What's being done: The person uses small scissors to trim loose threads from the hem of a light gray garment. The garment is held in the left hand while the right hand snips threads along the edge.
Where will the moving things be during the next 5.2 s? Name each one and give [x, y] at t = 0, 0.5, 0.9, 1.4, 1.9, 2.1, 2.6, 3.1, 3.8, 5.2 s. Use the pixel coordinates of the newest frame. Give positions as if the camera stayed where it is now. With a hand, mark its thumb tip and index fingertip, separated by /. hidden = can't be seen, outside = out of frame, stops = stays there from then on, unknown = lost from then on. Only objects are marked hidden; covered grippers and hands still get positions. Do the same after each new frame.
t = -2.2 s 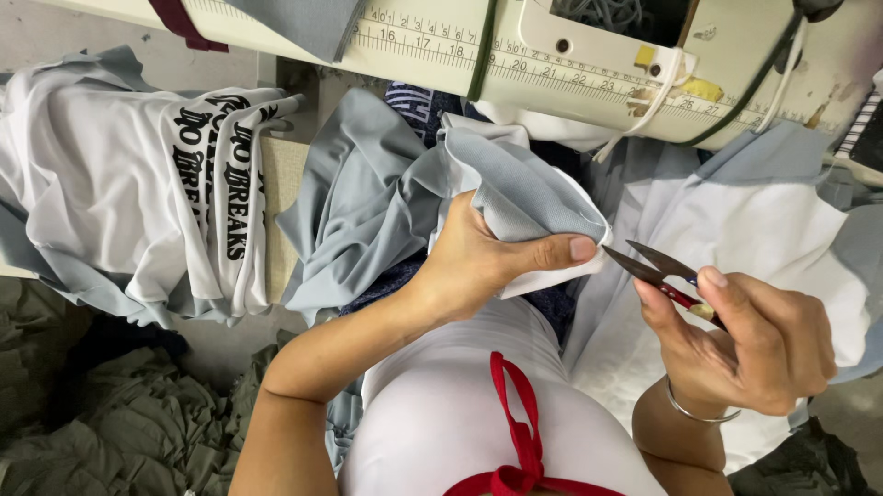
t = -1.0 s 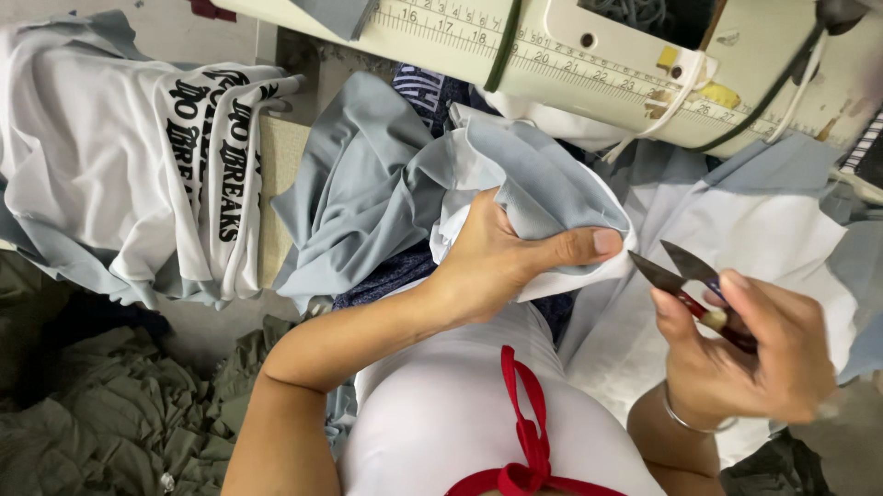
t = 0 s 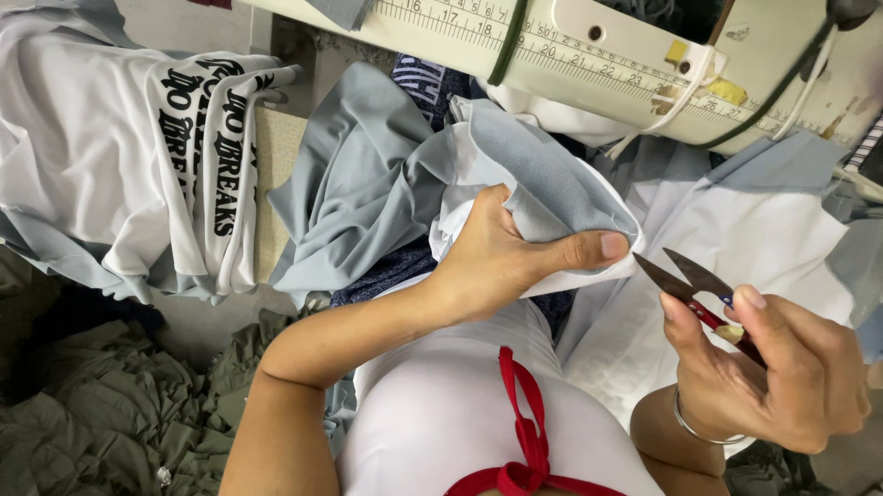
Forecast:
light gray and white garment: [538, 180] [539, 180] [537, 177] [550, 179] [548, 179] [545, 177] [544, 176] [547, 176] [548, 177] [498, 181]
small red-handled thread scissors: [704, 299] [701, 297] [693, 291] [653, 249] [695, 285] [692, 284] [692, 285] [680, 263] [681, 260] [677, 268]
left hand: [621, 244]/[608, 244] [617, 240]/[590, 249] [621, 234]/[587, 250] [623, 235]/[604, 235] [625, 237]/[614, 236] [624, 235]/[602, 241] [622, 233]/[606, 231] [622, 230]/[605, 234] [626, 228]/[589, 243] [578, 240]/[502, 248]
right hand: [667, 298]/[747, 295] [663, 293]/[745, 297] [661, 289]/[726, 297] [647, 273]/[662, 234] [658, 281]/[733, 275] [657, 280]/[733, 274] [657, 279]/[730, 274] [658, 273]/[700, 246] [656, 264]/[707, 245] [651, 282]/[718, 253]

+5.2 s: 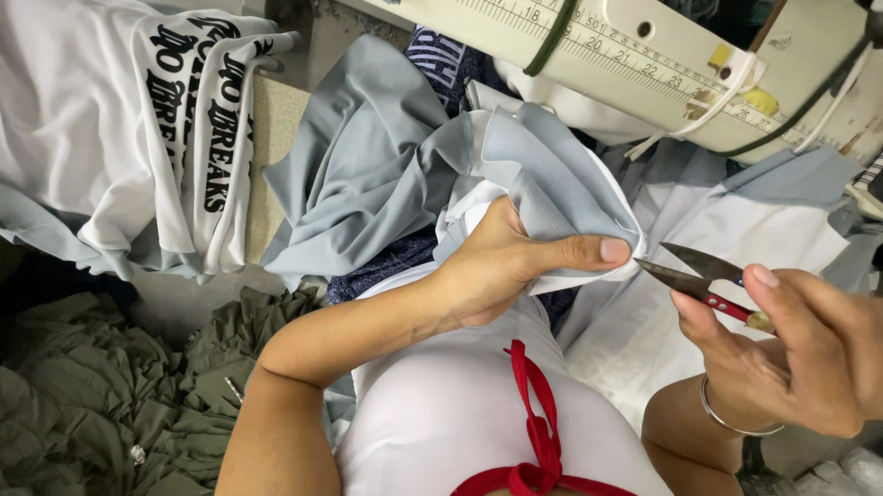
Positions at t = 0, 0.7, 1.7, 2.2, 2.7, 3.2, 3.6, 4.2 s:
light gray and white garment: [542, 186] [546, 186] [560, 180] stops
small red-handled thread scissors: [712, 287] [717, 287] [740, 206] [716, 284] stops
left hand: [625, 256]/[541, 258] [630, 256]/[576, 259] [636, 246]/[576, 246] [644, 248]/[547, 252] [642, 249]/[554, 252] [642, 249]/[560, 251] [639, 248]/[554, 251] [641, 248]/[574, 247]
right hand: [685, 299]/[755, 274] [686, 298]/[759, 278] [738, 230]/[746, 204] [677, 286]/[759, 271] [681, 285]/[756, 276] [679, 287]/[756, 272] stops

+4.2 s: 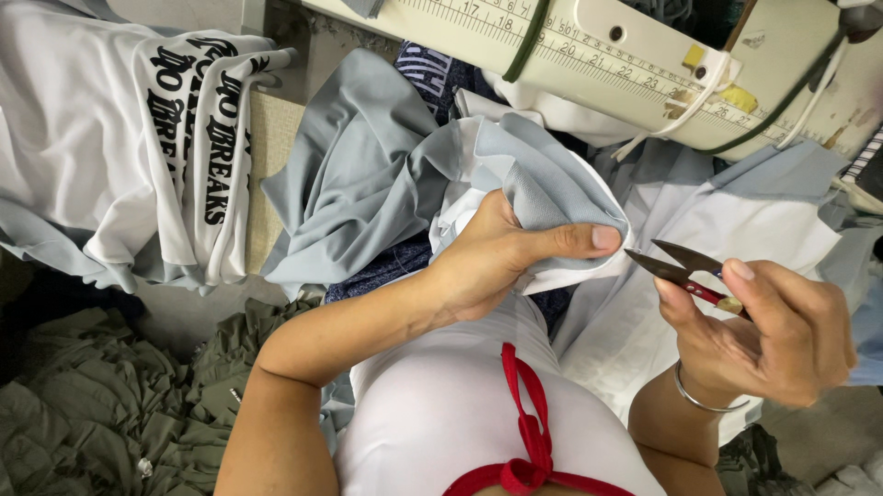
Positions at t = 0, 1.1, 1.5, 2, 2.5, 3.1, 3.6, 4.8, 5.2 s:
small red-handled thread scissors: [694, 276] [715, 269] [705, 297] [708, 297] [710, 297] [705, 297] [704, 294] [693, 284] [659, 255]
left hand: [614, 245]/[551, 246] [623, 255]/[520, 253] [630, 267]/[612, 256] [630, 270]/[560, 265] [627, 268]/[580, 263] [627, 270]/[565, 268] [627, 264]/[567, 262] [625, 252]/[566, 262] [623, 248]/[598, 250]
right hand: [660, 281]/[732, 264] [691, 280]/[748, 246] [666, 301]/[749, 291] [673, 305]/[758, 292] [674, 303]/[755, 288] [669, 304]/[748, 292] [673, 300]/[746, 289] [663, 290]/[735, 282] [651, 274]/[667, 237]

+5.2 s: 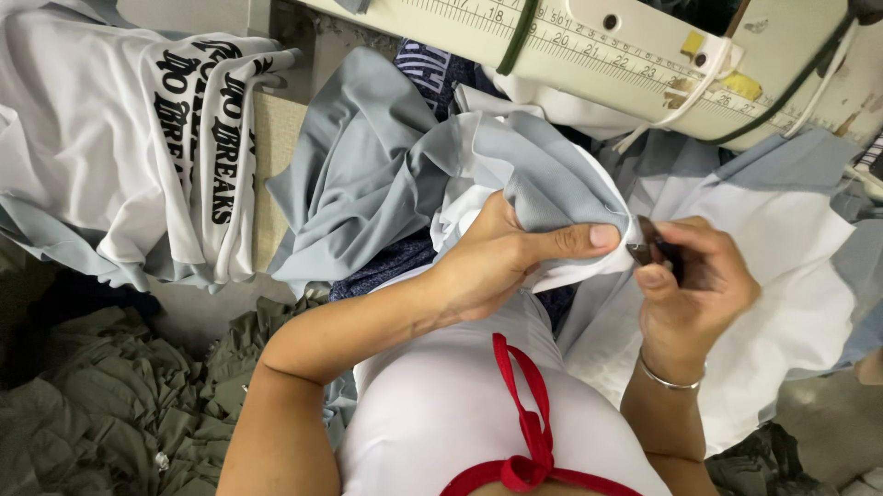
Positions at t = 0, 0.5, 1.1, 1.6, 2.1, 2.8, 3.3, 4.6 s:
small red-handled thread scissors: [654, 248] [672, 251] [689, 266] [683, 287] [696, 288] [694, 285] [709, 269] [711, 296]
left hand: [609, 241]/[586, 243] [614, 238]/[535, 249] [626, 249]/[514, 245] [620, 234]/[578, 255] [624, 259]/[508, 257] [622, 257]/[524, 262] [622, 229]/[607, 242] [628, 261]/[551, 266]
right hand: [644, 267]/[663, 230] [642, 260]/[698, 235] [661, 260]/[738, 262] [647, 293]/[723, 270] [663, 293]/[734, 275] [659, 287]/[734, 270] [681, 289]/[733, 241] [674, 301]/[755, 289]

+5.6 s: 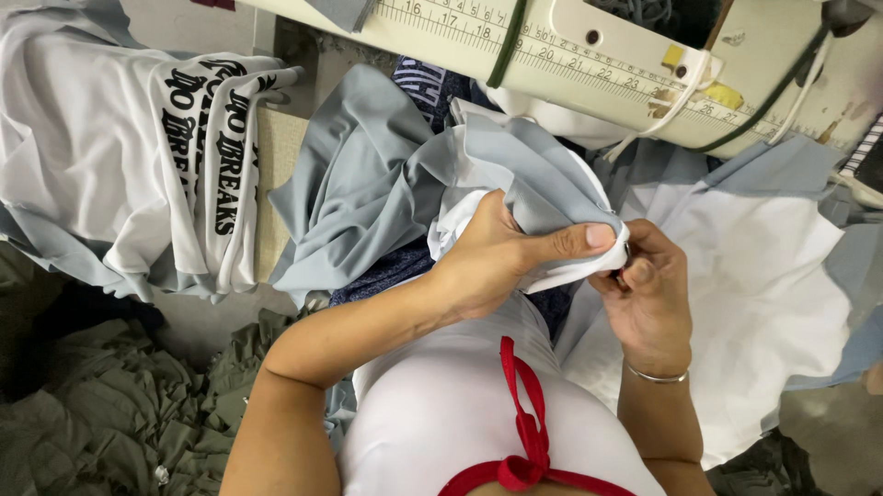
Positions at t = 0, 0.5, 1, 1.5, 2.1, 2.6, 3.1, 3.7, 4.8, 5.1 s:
small red-handled thread scissors: [628, 254] [693, 218] [687, 258] [687, 283] [682, 280] [613, 264] [703, 211] [693, 292] stops
left hand: [605, 237]/[599, 234] [590, 208]/[587, 221] [602, 245]/[516, 245] [604, 263]/[599, 242] [602, 254]/[568, 254] [605, 239]/[586, 235] [602, 247]/[507, 244] [614, 265]/[575, 267] [605, 257]/[580, 260] [607, 260]/[586, 257]
right hand: [636, 265]/[609, 246] [684, 223]/[702, 209] [665, 266]/[711, 229] [649, 287]/[724, 267] [653, 280]/[721, 273] [628, 260]/[603, 254] [734, 226]/[682, 199] [659, 300]/[737, 283] [660, 302]/[736, 297] [657, 299]/[730, 293]

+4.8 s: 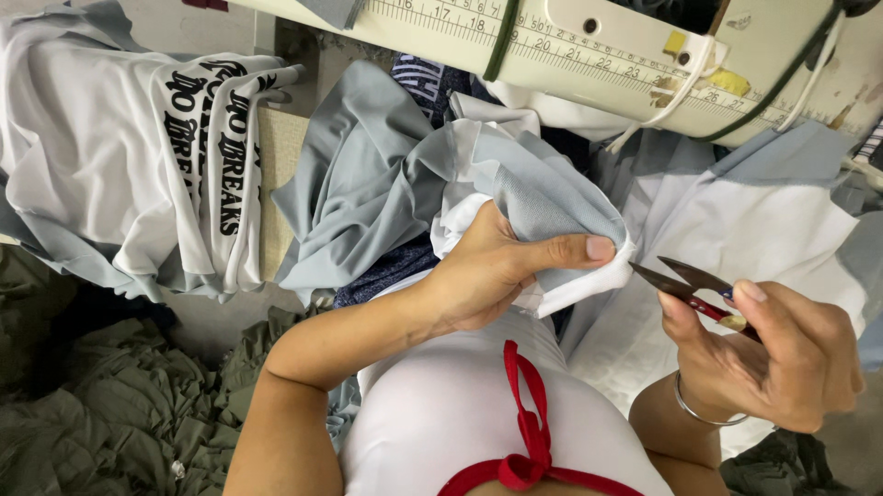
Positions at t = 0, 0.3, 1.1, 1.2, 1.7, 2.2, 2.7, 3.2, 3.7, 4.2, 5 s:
light gray and white garment: [531, 194] [532, 194] [532, 192] [530, 189] [533, 182] [527, 176] [536, 178] [539, 194] [530, 192] [530, 192] [529, 178]
small red-handled thread scissors: [700, 293] [695, 289] [693, 285] [689, 282] [630, 254] [654, 245] [723, 187] [686, 268] [693, 287] [690, 287] [680, 276]
left hand: [606, 252]/[582, 256] [609, 256]/[587, 253] [608, 249]/[605, 232] [606, 249]/[588, 253] [611, 238]/[603, 230] [607, 224]/[572, 222] [610, 233]/[507, 231] [619, 255]/[607, 228] [612, 261]/[608, 247] [611, 258]/[603, 239] [608, 244]/[593, 226]
right hand: [666, 297]/[745, 291] [663, 294]/[740, 287] [659, 286]/[736, 286] [657, 284]/[730, 282] [644, 264]/[611, 240] [613, 251]/[679, 229] [759, 194]/[704, 166] [661, 267]/[730, 264] [661, 297]/[741, 275] [665, 295]/[740, 281] [655, 278]/[723, 271]

